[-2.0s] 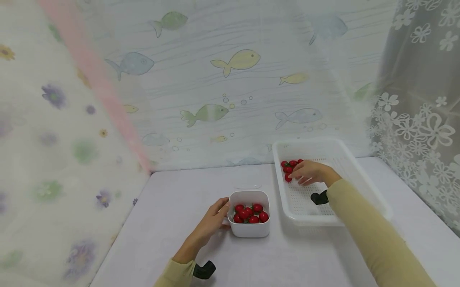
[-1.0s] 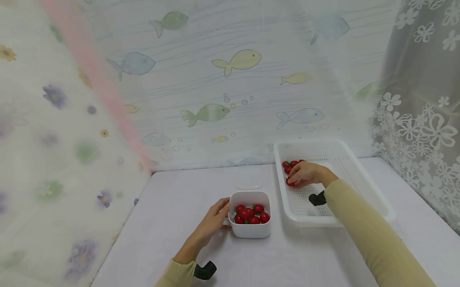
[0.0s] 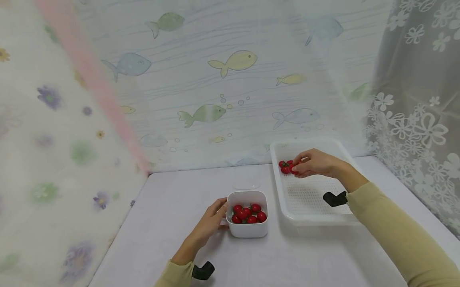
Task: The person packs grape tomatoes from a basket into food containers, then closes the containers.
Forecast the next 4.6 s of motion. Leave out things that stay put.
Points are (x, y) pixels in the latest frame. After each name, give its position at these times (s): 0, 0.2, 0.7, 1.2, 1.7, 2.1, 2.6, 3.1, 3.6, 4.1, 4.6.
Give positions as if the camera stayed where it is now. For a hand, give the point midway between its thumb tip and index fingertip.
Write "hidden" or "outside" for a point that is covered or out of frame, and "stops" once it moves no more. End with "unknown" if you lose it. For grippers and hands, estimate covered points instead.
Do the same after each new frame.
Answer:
red grape tomato: (294, 170) (290, 171) (278, 179) (261, 194) (248, 203) stops
right hand: (291, 168) (287, 170) (277, 179) (259, 193) (246, 203) (243, 206) (243, 207) (245, 203) (260, 194) (281, 184) (299, 178)

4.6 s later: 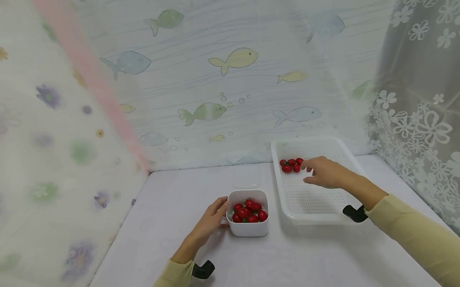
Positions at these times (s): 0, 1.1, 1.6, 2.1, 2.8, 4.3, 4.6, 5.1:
red grape tomato: (296, 168) (296, 168) (296, 168) (296, 170) (297, 172) (297, 167) (293, 172) (270, 186)
right hand: (300, 177) (306, 166) (298, 166) (294, 171) (295, 172) (295, 166) (290, 171) (268, 186)

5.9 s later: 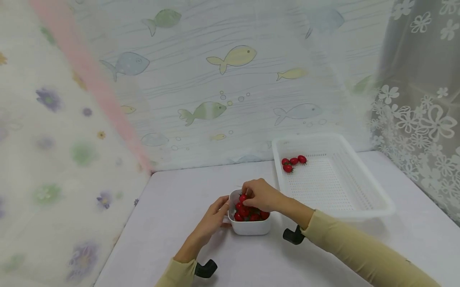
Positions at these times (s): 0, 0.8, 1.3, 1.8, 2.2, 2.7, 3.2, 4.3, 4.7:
red grape tomato: (302, 159) (302, 159) (302, 159) (302, 159) (302, 159) (302, 159) (302, 159) (297, 168) (297, 164)
right hand: (241, 200) (240, 198) (261, 174) (287, 145) (298, 139) (305, 145) (303, 156) (298, 169) (297, 166)

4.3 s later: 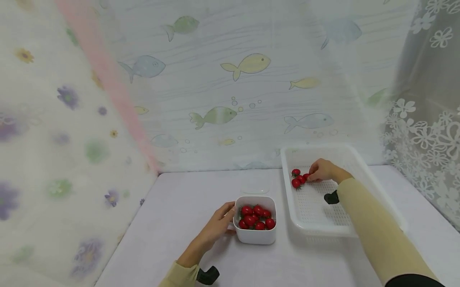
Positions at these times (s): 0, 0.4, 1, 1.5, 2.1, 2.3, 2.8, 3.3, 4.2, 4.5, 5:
red grape tomato: (307, 177) (307, 173) (312, 173) (311, 171) (306, 172) (302, 178) (285, 193) (272, 203) (265, 216) stops
right hand: (307, 178) (306, 175) (310, 173) (309, 173) (307, 174) (301, 180) (285, 196) (271, 204) (256, 216) (252, 220) (251, 215)

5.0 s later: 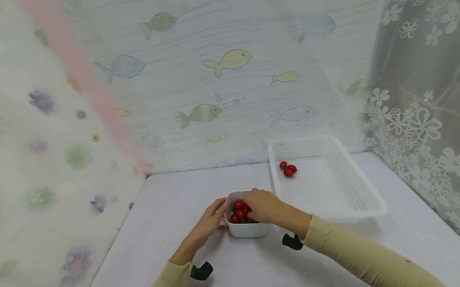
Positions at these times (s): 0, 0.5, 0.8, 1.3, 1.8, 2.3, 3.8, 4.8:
red grape tomato: (288, 172) (288, 172) (288, 172) (288, 172) (287, 173) (286, 176) (296, 170) (274, 176)
right hand: (239, 209) (260, 190) (276, 165) (288, 164) (286, 170) (284, 176) (291, 170) (274, 179)

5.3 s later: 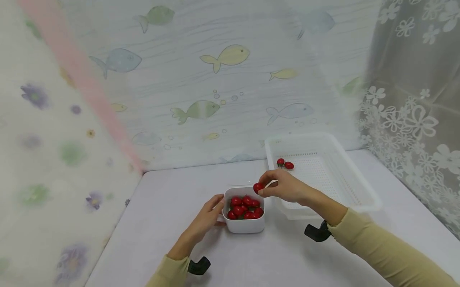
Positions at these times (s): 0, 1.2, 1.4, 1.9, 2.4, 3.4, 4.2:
red grape tomato: (258, 188) (248, 205) (248, 207) stops
right hand: (257, 190) (241, 208) (238, 208) (246, 205) (263, 190) (288, 155) (289, 160)

